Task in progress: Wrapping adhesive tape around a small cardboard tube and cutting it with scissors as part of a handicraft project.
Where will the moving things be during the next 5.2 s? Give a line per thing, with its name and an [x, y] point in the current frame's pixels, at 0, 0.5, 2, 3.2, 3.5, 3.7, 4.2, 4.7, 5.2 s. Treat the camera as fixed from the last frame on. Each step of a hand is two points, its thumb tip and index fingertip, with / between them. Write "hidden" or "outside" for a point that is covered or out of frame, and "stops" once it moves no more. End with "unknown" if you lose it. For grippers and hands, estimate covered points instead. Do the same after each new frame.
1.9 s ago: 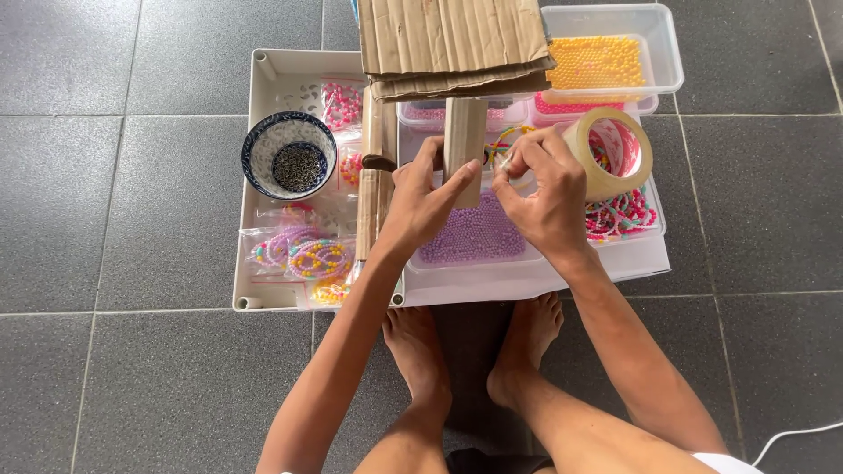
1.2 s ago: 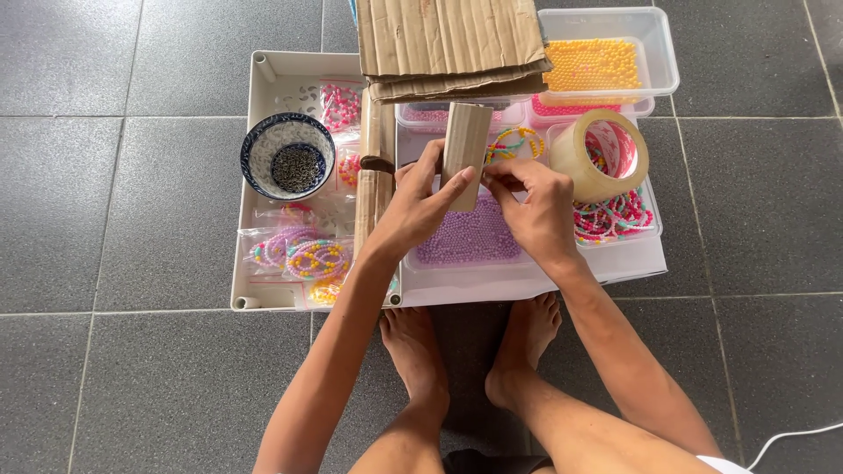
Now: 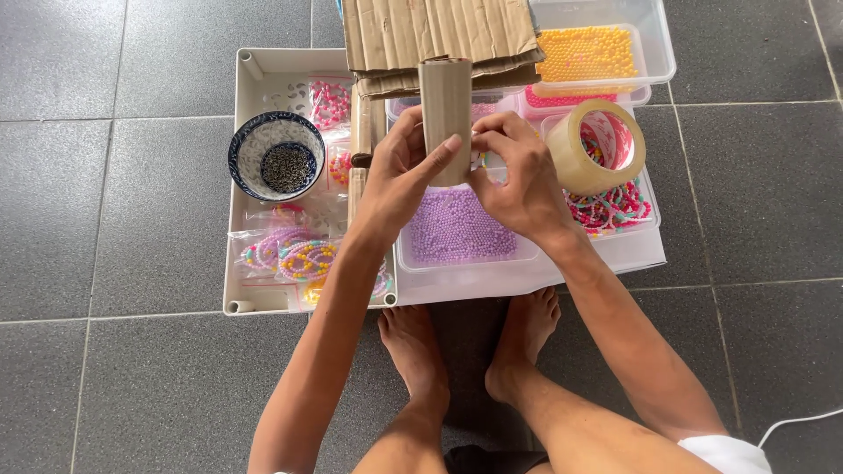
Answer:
small cardboard tube: [447, 122] [448, 126] [474, 180] [466, 189] [466, 189] [465, 192] [471, 198] stops
left hand: [461, 142]/[452, 109] [459, 146]/[451, 115] [478, 206]/[479, 165] [462, 211]/[468, 171] [465, 207]/[470, 177] [468, 209]/[472, 179] [460, 215]/[468, 174] [464, 218]/[469, 183] [462, 218]/[467, 182]
right hand: [473, 166]/[468, 162] [458, 125]/[468, 133] [488, 174]/[489, 159] [457, 175]/[462, 176] [461, 172]/[466, 178] [456, 184]/[462, 186] [449, 200]/[450, 184] [452, 190]/[454, 190] [453, 187]/[458, 190]

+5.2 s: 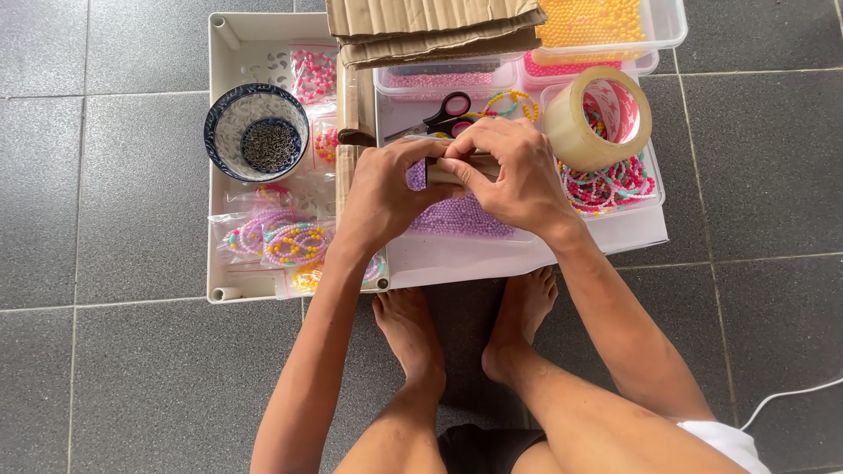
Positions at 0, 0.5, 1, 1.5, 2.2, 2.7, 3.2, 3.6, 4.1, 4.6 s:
small cardboard tube: [468, 169] [467, 167] [467, 170] [477, 169] [486, 171] [484, 174] [481, 170] [487, 175] [489, 172] [477, 157]
black and pink scissors: [436, 122] [436, 122] [436, 122] [435, 123] [444, 120] [452, 125] [463, 85] [463, 98] [481, 76] [523, 77]
left hand: [456, 195]/[461, 156] [455, 193]/[460, 151] [455, 196]/[458, 151] [457, 200]/[464, 137] [483, 190]/[484, 163] [479, 179]/[488, 154] [465, 156]/[477, 138] [462, 177]/[482, 155] [448, 211]/[485, 141] [460, 182]/[468, 138]
right hand: [446, 162]/[450, 165] [444, 158]/[448, 162] [446, 121]/[449, 138] [448, 105]/[431, 103] [467, 115]/[463, 102] [467, 128]/[472, 118] [491, 94]/[470, 62] [496, 115]/[474, 90] [479, 126]/[489, 101] [493, 124]/[510, 115]

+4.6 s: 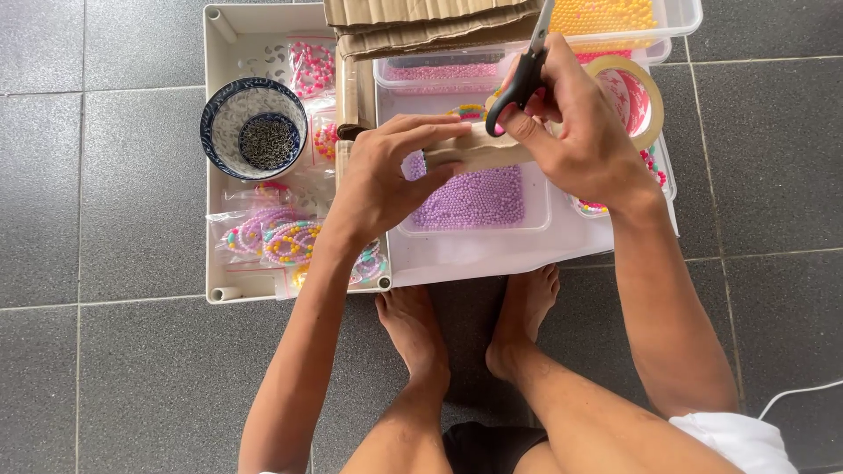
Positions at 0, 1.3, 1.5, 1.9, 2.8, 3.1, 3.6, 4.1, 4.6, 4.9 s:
small cardboard tube: [481, 147] [469, 141] [468, 143] [463, 138] [472, 140] [471, 138] [472, 143] stops
black and pink scissors: [531, 63] [488, 137] [497, 137] [495, 134] [515, 146] [518, 154] stops
left hand: [462, 174]/[472, 127] [429, 128]/[420, 123] [422, 131]/[418, 128] [453, 159]/[438, 115] [461, 130]/[459, 123] [460, 129]/[450, 128] [455, 132]/[449, 134] [458, 133]/[447, 134] [453, 138]/[445, 145] [454, 138]/[444, 145]
right hand: [498, 112]/[516, 103] [521, 156]/[505, 122] [533, 155]/[518, 122] [523, 164]/[510, 128] [547, 176]/[537, 134] [549, 186]/[541, 137] [551, 186]/[541, 140] [550, 178]/[534, 142] stops

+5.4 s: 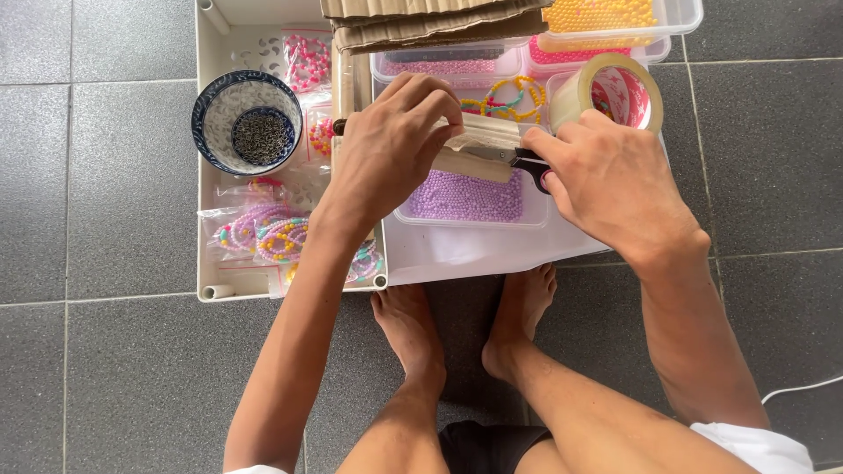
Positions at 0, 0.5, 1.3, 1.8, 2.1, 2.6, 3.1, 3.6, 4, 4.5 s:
black and pink scissors: [512, 157] [514, 158] [507, 156] [508, 160] [506, 157] [505, 158] [503, 157] [502, 160] [496, 164] [496, 163]
left hand: [458, 130]/[450, 119] [430, 145]/[443, 132] [437, 126]/[422, 126] [439, 127]/[426, 125] [436, 122]/[423, 126] [432, 121]/[421, 123] [433, 122]/[423, 124] [434, 125]/[421, 129] [433, 130]/[425, 132] [439, 134]/[434, 128]
right hand: [553, 166]/[542, 136] [547, 179]/[537, 136] [534, 183]/[539, 139] [541, 174]/[542, 149] [530, 184]/[544, 144] [532, 179]/[536, 145] [526, 182]/[536, 144] [535, 174]/[528, 148] [521, 187]/[528, 149] [523, 189]/[521, 148]

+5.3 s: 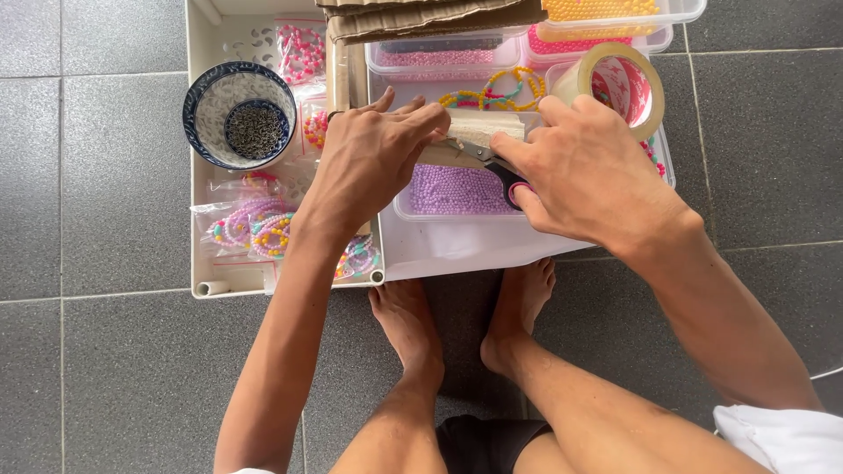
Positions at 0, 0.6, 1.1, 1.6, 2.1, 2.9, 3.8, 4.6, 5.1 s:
black and pink scissors: [490, 157] [494, 155] [486, 156] [483, 155] [484, 150] [487, 146] [485, 148] [483, 129] [477, 135]
left hand: [429, 135]/[432, 129] [435, 130]/[429, 127] [420, 131]/[424, 123] [430, 134]/[428, 124] [432, 128]/[428, 125] [412, 114]/[435, 114] [432, 169]/[443, 110] [426, 161]/[444, 59] [430, 170]/[437, 75]
right hand: [518, 179]/[521, 144] [515, 181]/[524, 137] [508, 180]/[519, 138] [515, 172]/[515, 141] [515, 169]/[517, 134] [513, 177]/[529, 131] [507, 179]/[523, 131] [509, 160]/[495, 86] [509, 152]/[497, 105]

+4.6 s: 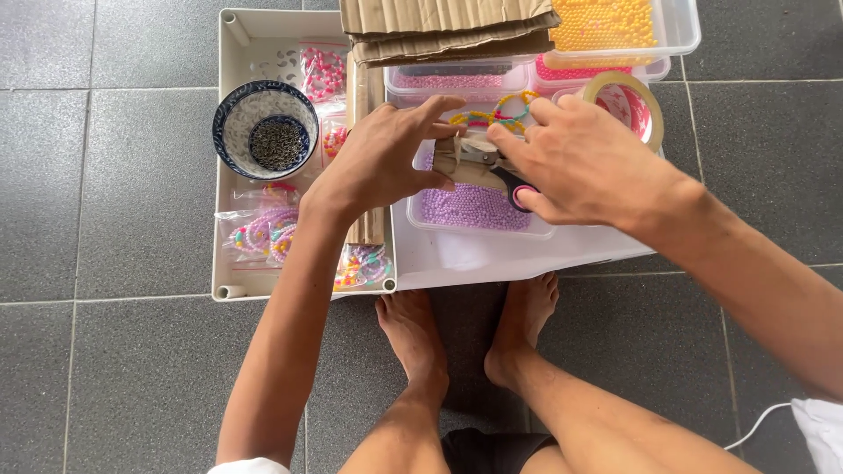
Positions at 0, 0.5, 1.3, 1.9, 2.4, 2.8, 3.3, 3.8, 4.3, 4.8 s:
black and pink scissors: [494, 161] [488, 165] [490, 166] [492, 167] [485, 170] [506, 159] [523, 174] [507, 181] stops
left hand: [441, 188]/[461, 98] [445, 197]/[454, 111] [443, 196]/[455, 105] [445, 194]/[457, 108] [445, 198]/[456, 109] [450, 194]/[452, 123] [450, 201]/[455, 167] [448, 202]/[442, 138] stops
right hand: [518, 189]/[505, 123] [518, 181]/[507, 139] [519, 187]/[495, 133] [521, 190]/[495, 135] [507, 190]/[487, 139] [534, 183]/[509, 134] [551, 204]/[551, 151] [530, 206]/[532, 154] [531, 203]/[522, 159] [534, 201]/[520, 162]

